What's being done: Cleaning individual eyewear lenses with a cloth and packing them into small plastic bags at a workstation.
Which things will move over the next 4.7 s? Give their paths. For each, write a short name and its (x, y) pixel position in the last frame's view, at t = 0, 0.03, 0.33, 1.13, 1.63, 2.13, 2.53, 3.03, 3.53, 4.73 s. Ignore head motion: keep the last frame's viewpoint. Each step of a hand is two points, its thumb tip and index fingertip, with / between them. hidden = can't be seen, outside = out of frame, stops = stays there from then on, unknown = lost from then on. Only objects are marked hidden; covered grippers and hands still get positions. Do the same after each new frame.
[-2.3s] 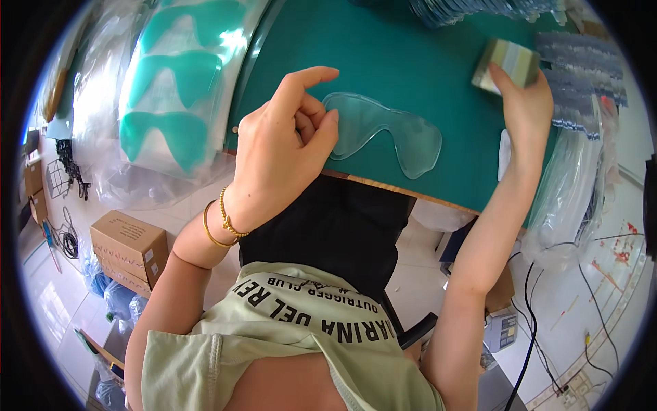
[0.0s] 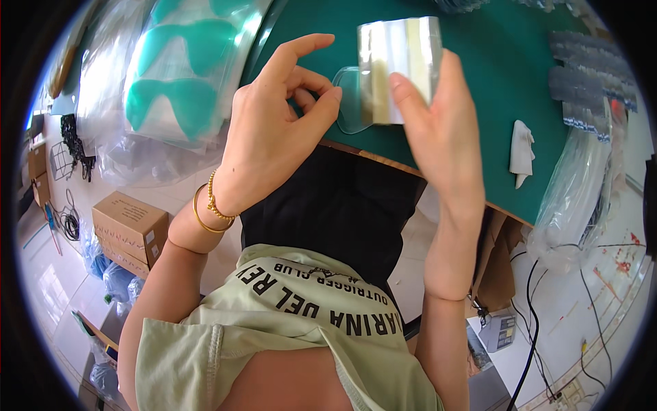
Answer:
striped plastic-wrapped squeegee card: (399, 70) (390, 72) (418, 68) (459, 103) (505, 83) (528, 90) stops
clear goggle lens: (350, 99) (344, 99) (361, 97) (391, 98) (399, 112) hidden hidden hidden hidden hidden
left hand: (331, 95)/(323, 47) (331, 96)/(323, 48) (327, 99)/(326, 48) (360, 104)/(363, 49) (362, 118)/(381, 55) unknown
right hand: (399, 76)/(422, 71) (388, 81)/(414, 75) (415, 70)/(433, 66) (456, 111)/(474, 102) (512, 88)/(544, 82) (544, 55)/(534, 40) (573, 16)/outside unknown

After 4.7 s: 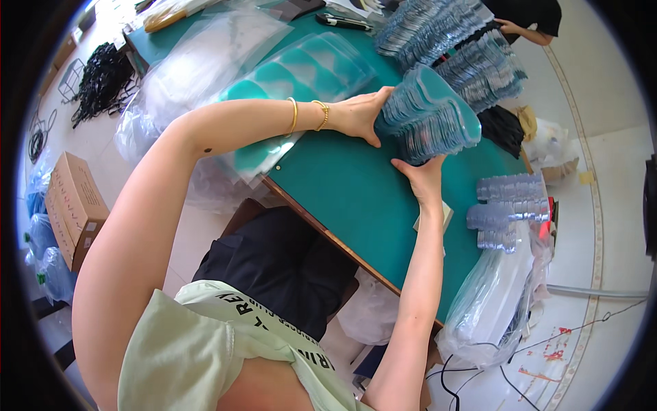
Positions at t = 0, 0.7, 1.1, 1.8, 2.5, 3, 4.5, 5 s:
tall stack of blue-tinted lenses: (428, 115) (434, 92) (429, 74) (426, 69) (434, 72) (422, 82) stops
left hand: (379, 146)/(395, 91) (388, 112)/(399, 77) (385, 92)/(402, 57) (422, 67)/(411, 26) (400, 86)/(412, 46) (418, 23)/(412, 19) (448, 189)/(462, 167) (464, 229)/(480, 197)
right hand: (392, 158)/(434, 129) (405, 127)/(446, 118) (402, 107)/(442, 99) (420, 87)/(459, 89) (413, 99)/(452, 90) (425, 85)/(475, 85) (468, 254)/(474, 253) (473, 235)/(487, 231)

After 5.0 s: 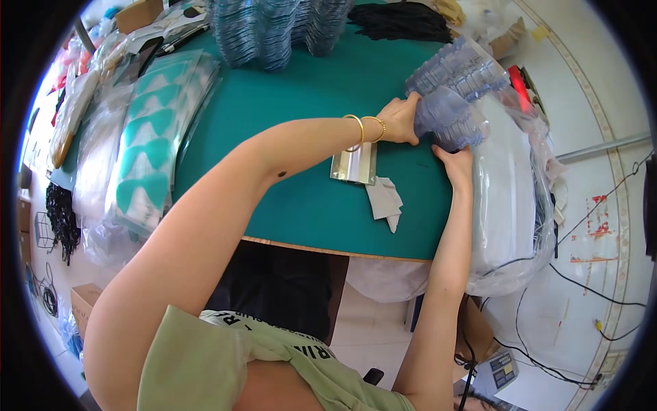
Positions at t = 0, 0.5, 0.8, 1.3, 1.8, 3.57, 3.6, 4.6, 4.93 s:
stack of purplish clear lenses: (449, 118) (424, 139) (409, 149) (402, 155) stops
white cleaning cloth: (385, 201) (385, 201) (385, 201) (385, 201) (373, 192) (278, 194) (281, 191) (372, 216) (372, 216)
clear goggle lens: hidden hidden hidden hidden (279, 190) (252, 194) stops
clear backing sheet with green film cutouts: (162, 134) (162, 134) (162, 134) (162, 134) (162, 134) (162, 134) (162, 134) (122, 159) (118, 164)
left hand: (415, 144)/(416, 100) (382, 163)/(390, 113) (343, 146)/(375, 116) (430, 139)/(435, 122) (249, 191)/(253, 174) (221, 222)/(220, 178) (221, 221)/(219, 178) (119, 145)/(128, 140) (122, 141)/(130, 137)
right hand: (433, 145)/(449, 132) (405, 170)/(431, 160) (405, 194)/(424, 176) (418, 212)/(418, 205) (377, 194)/(383, 182) (282, 196)/(288, 197) (283, 192)/(290, 194) (129, 182)/(138, 133) (121, 139)/(127, 120)

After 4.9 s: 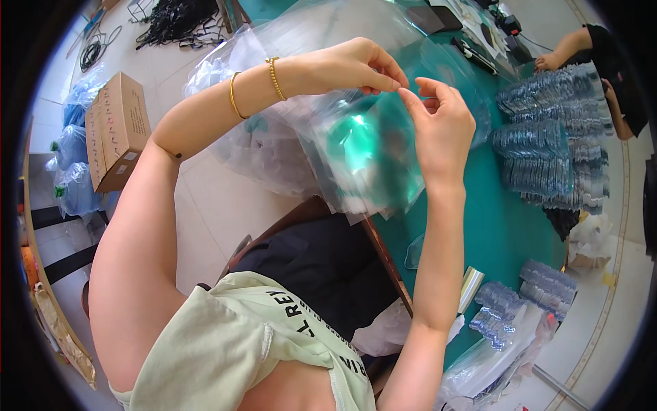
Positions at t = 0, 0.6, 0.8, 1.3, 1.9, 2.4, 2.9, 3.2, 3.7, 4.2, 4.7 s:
clear backing sheet with green film cutouts: (395, 123) (393, 128) (398, 125) (374, 155) stops
thin lens-shaped protective film: hidden (439, 95) (470, 122) (486, 240) (416, 336) (436, 270) (430, 264) stops
left hand: (397, 90)/(399, 92) (404, 89)/(404, 94) (378, 82)/(379, 81) (504, 222)/(499, 220) (399, 331)/(397, 321) (417, 253)/(426, 247) (410, 239)/(426, 224) stops
right hand: (404, 92)/(421, 83) (418, 99)/(427, 100) (494, 133)/(489, 132) (488, 240)/(492, 257) (439, 356)/(431, 340) (445, 301)/(438, 303) (442, 294)/(434, 297) (442, 295)/(432, 299) (441, 294)/(432, 298) (454, 299)/(453, 304) (463, 291)/(463, 294)

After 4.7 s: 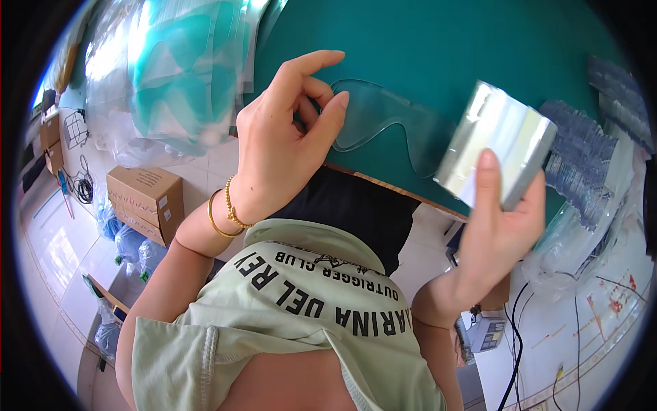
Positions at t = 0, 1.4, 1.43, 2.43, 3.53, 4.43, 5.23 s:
striped plastic-wrapped squeegee card: (495, 147) (486, 141) (479, 141) (433, 102) (500, 102) (484, 99) (484, 99)
white cleaning cloth: (515, 197) (515, 197) (515, 197) (515, 197) (515, 197) (515, 197) (484, 189)
clear goggle lens: (390, 115) (390, 117) (391, 116) (357, 110) (388, 119) outside outside
thin lens-shaped protective film: (394, 115) (391, 113) (391, 113) (357, 110) (388, 119) outside outside
left hand: (336, 102)/(333, 62) (329, 103)/(316, 47) (328, 103)/(315, 47) (320, 109)/(312, 56) (313, 139)/(329, 96) unknown
right hand: (485, 147)/(496, 148) (484, 143)/(491, 133) (474, 145)/(484, 134) (434, 98)/(444, 93) (510, 110)/(515, 98) (617, 218)/(634, 198) (494, 183)/(508, 171)

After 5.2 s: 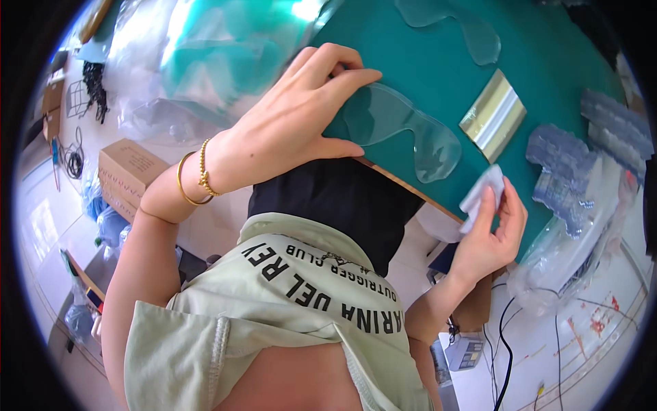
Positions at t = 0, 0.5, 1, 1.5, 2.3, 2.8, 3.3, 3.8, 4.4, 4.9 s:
white cleaning cloth: (483, 195) (370, 117) (426, 175) (489, 200) (514, 193) stops
clear backing sheet with green film cutouts: (236, 49) (236, 49) (236, 49) (236, 49) (230, 8) (244, 7) (235, 54) stops
clear goggle lens: (407, 122) (401, 107) (411, 122) (418, 127) (407, 121) stops
thin lens-shaped protective film: hidden hidden hidden hidden hidden outside (217, 75) (408, 190) (413, 127) (412, 126)
left hand: (345, 138)/(376, 78) (347, 137)/(373, 83) (346, 142)/(372, 87) (354, 143)/(379, 75) (164, 50)/(181, 39) (175, 49)/(186, 31) (181, 61)/(218, 41) (351, 171)/(346, 157) (357, 102)/(366, 70) (356, 103)/(364, 65)
right hand: (492, 190)/(505, 180) (374, 130)/(384, 132) (432, 173)/(439, 180) (501, 200)/(504, 202) (214, 28)/outside outside (248, 89)/(240, 73) (473, 202)/(464, 204) (464, 155)/(455, 163) (461, 153)/(454, 162)

